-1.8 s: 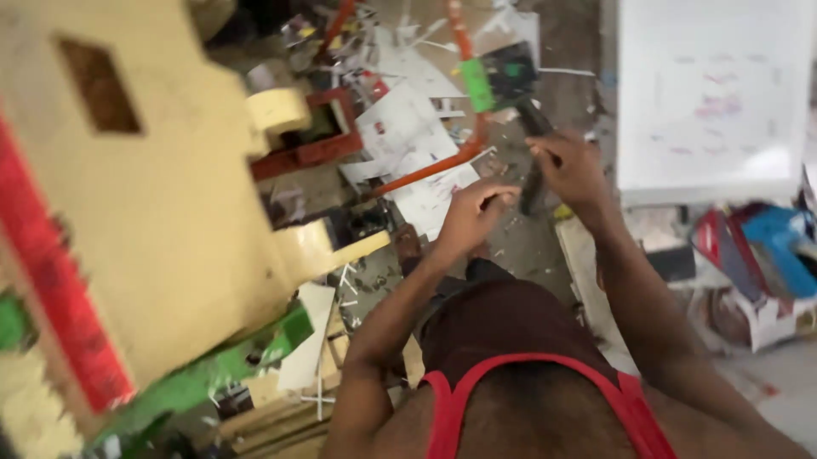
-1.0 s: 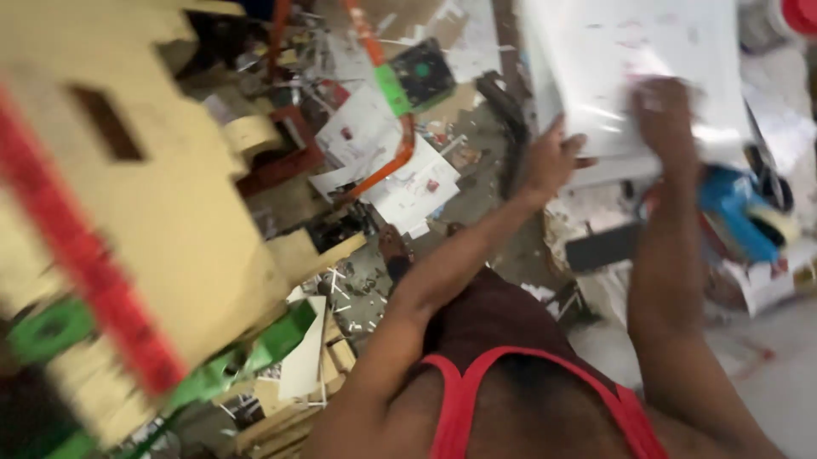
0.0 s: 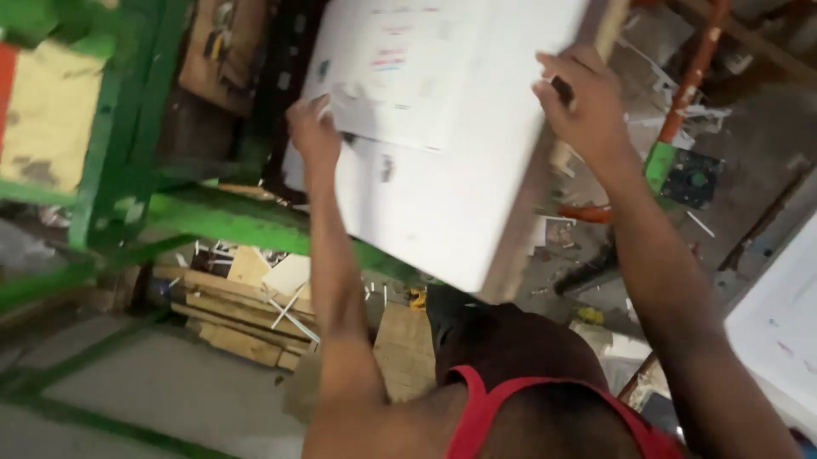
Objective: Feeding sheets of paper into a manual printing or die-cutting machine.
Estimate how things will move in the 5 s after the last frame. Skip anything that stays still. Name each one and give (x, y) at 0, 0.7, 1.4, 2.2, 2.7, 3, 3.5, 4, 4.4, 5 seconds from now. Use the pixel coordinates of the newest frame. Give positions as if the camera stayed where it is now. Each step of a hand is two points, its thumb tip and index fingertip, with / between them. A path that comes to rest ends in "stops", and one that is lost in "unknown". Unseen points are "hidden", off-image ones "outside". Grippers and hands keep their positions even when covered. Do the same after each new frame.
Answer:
white printed sheet: (785, 319) (785, 319) outside (469, 52) hidden hidden hidden (467, 97) hidden hidden
white printed sheet: hidden hidden hidden outside outside outside outside outside (524, 86) (428, 70)
left hand: (328, 116)/(326, 99) (647, 254)/(657, 250) (770, 306)/(770, 287) (357, 119)/(361, 104) (470, 257)/(488, 248) (595, 243)/(602, 238) (745, 323)/(741, 316) (668, 274)/(715, 233) (400, 141)/(400, 114) (485, 243)/(499, 236)
right hand: (535, 81)/(542, 57) (710, 256)/(715, 241) (805, 292)/(816, 288) (526, 105)/(539, 79) (625, 202)/(630, 190) (709, 299)/(749, 302) (741, 288)/(754, 293) (791, 329)/(770, 297) (572, 121)/(610, 88) (662, 198)/(667, 188)

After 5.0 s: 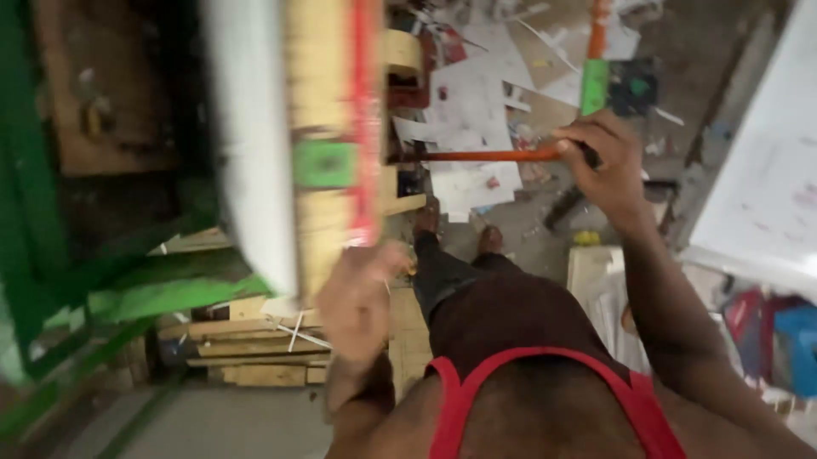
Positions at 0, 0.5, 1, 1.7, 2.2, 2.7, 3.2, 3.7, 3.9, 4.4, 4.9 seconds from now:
white printed sheet: (772, 159) (772, 159) outside (489, 83) (372, 67) (372, 67) (372, 67) (372, 67) (372, 67) hidden hidden
white printed sheet: hidden hidden hidden (786, 225) (786, 225) (786, 225) outside (785, 164) (607, 82) (361, 61) hidden
left hand: (371, 253)/(389, 238) (665, 189)/(677, 189) (742, 214)/(749, 208) (383, 147)/(363, 115) (303, 156)/(290, 136) (551, 199)/(555, 192) (750, 265)/(758, 259) (683, 255)/(672, 207) (470, 189)/(446, 151) (300, 182)/(298, 168) (503, 252)/(517, 238)
right hand: (560, 141)/(559, 130) (722, 194)/(757, 188) (746, 202)/(761, 203) (583, 105)/(599, 59) (511, 107)/(511, 74) (707, 222)/(747, 210) (736, 235)/(751, 237) (792, 252)/(744, 223) (658, 167)/(674, 130) (445, 118)/(448, 104) (689, 243)/(730, 235)

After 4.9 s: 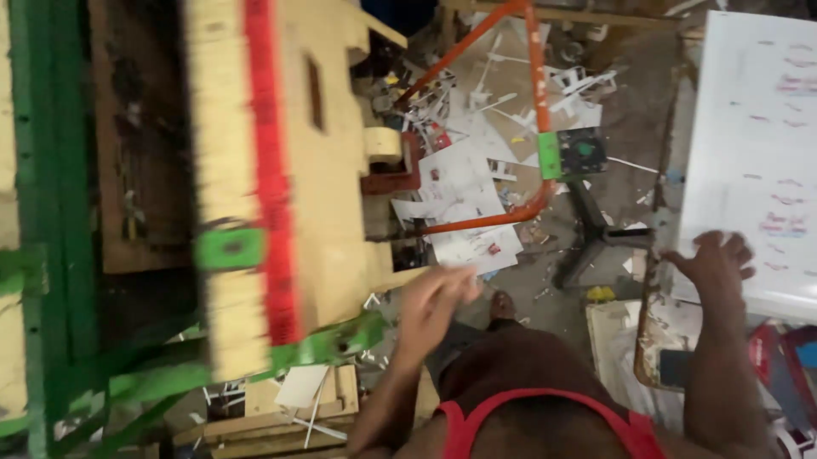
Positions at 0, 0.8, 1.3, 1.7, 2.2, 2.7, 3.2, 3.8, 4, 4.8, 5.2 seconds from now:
white printed sheet: (760, 159) (744, 151) (574, 159) (353, 119) (244, 169) (244, 169) (244, 169) (244, 169) hidden hidden hidden
white printed sheet: hidden hidden (753, 163) (753, 163) (753, 163) (753, 163) (795, 152) (536, 135) (394, 120) hidden hidden
left hand: (458, 282)/(470, 268) (622, 244)/(625, 244) (482, 258)/(480, 223) (315, 232)/(304, 212) (274, 311)/(288, 296) (531, 238)/(538, 232) (677, 255)/(680, 257) (449, 230)/(431, 195) (333, 215)/(312, 197) (343, 302)/(356, 292) (575, 233)/(580, 234)
right hand: (662, 254)/(699, 242) (731, 278)/(743, 273) (645, 223)/(612, 200) (443, 159)/(437, 137) (581, 181)/(592, 161) (668, 254)/(689, 247) (732, 253)/(742, 243) (620, 201)/(590, 185) (478, 159)/(488, 129) (663, 258)/(702, 243) (656, 247)/(688, 226)

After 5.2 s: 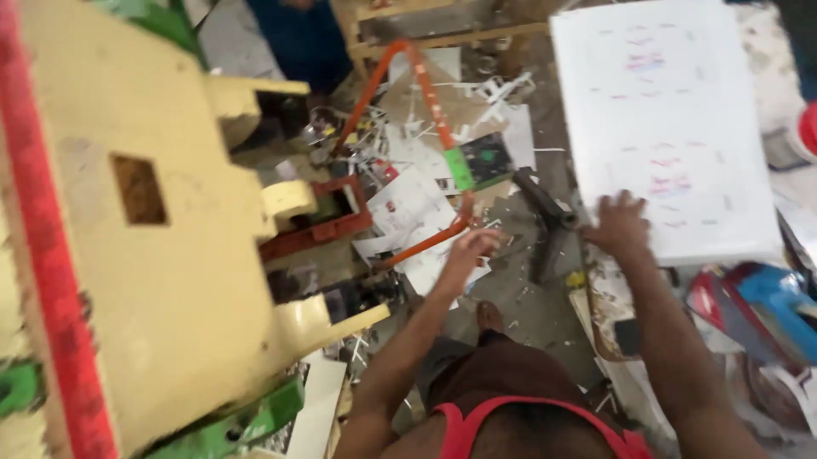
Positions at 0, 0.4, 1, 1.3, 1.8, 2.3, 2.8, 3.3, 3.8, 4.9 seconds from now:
white printed sheet: (664, 128) (632, 116) (556, 156) (332, 155) (215, 234) (215, 234) (215, 234) (215, 234) hidden hidden
white printed sheet: hidden hidden (587, 179) (587, 179) (587, 179) (657, 126) (665, 125) (516, 204) (253, 201) hidden
white printed sheet: hidden hidden hidden hidden hidden hidden hidden (657, 135) (657, 135) (674, 133)
left hand: (489, 238)/(497, 236) (598, 249)/(601, 256) (474, 256)/(473, 228) (281, 261)/(264, 248) (173, 347)/(155, 339) (372, 271)/(378, 260) (619, 241)/(621, 244) (458, 273)/(446, 240) (254, 300)/(244, 288) (520, 255)/(530, 250)
right hand: (579, 227)/(602, 200) (593, 221)/(600, 198) (631, 187)/(610, 178) (402, 141)/(398, 114) (326, 188)/(311, 177) (607, 239)/(624, 224) (630, 226)/(636, 218) (604, 217)/(577, 205) (353, 201)/(342, 184) (617, 248)/(631, 242)

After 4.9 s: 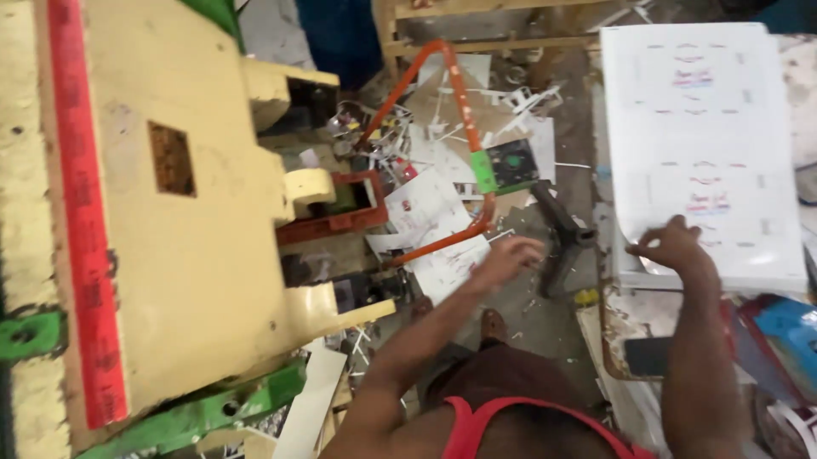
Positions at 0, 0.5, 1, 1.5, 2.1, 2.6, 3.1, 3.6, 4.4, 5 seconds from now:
white printed sheet: (700, 147) (653, 138) (413, 151) (274, 178) hidden hidden (247, 244) hidden hidden hidden
white printed sheet: hidden (664, 167) (664, 167) (664, 167) (664, 167) (728, 149) (621, 161) (332, 152) hidden hidden
white printed sheet: hidden hidden hidden hidden hidden hidden (703, 144) (703, 144) (703, 144) (660, 150)
left hand: (531, 249)/(541, 246) (551, 227)/(557, 225) (364, 242)/(339, 219) (254, 287)/(242, 274) (354, 254)/(362, 240) (662, 255)/(657, 262) (579, 238)/(579, 196) (299, 253)/(283, 236) (335, 298)/(341, 277) (591, 271)/(596, 279)
right hand: (629, 257)/(643, 253) (682, 277)/(693, 266) (510, 190)/(504, 166) (340, 205)/(328, 185) (638, 252)/(658, 239) (660, 241)/(667, 237) (661, 244)/(660, 235) (414, 162)/(420, 129) (644, 240)/(677, 222) (599, 245)/(614, 245)

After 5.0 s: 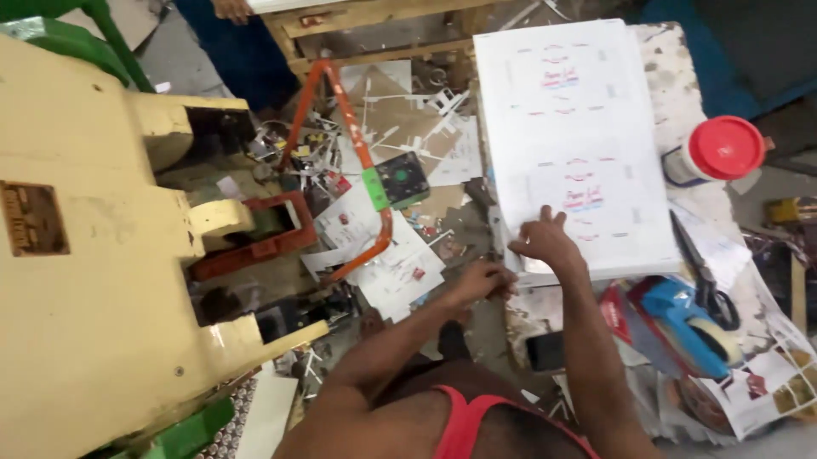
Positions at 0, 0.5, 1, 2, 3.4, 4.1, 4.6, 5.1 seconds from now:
white printed sheet: (568, 143) (575, 125) (576, 138) (580, 134) (252, 204) hidden hidden hidden
white printed sheet: hidden hidden hidden hidden (585, 153) (585, 153) (601, 139) (515, 163)
left hand: (509, 273)/(517, 279) (537, 247)/(522, 236) (496, 218)/(516, 225) (519, 229)/(520, 246) (212, 321)/(203, 311) (252, 354)/(257, 348) (543, 237)/(551, 240) (444, 240)/(440, 212)
right hand: (518, 245)/(532, 242) (657, 177)/(677, 192) (539, 227)/(569, 207) (518, 221)/(533, 219) (303, 220)/(296, 194) (521, 235)/(542, 214) (545, 227)/(554, 218) (577, 250)/(586, 236)

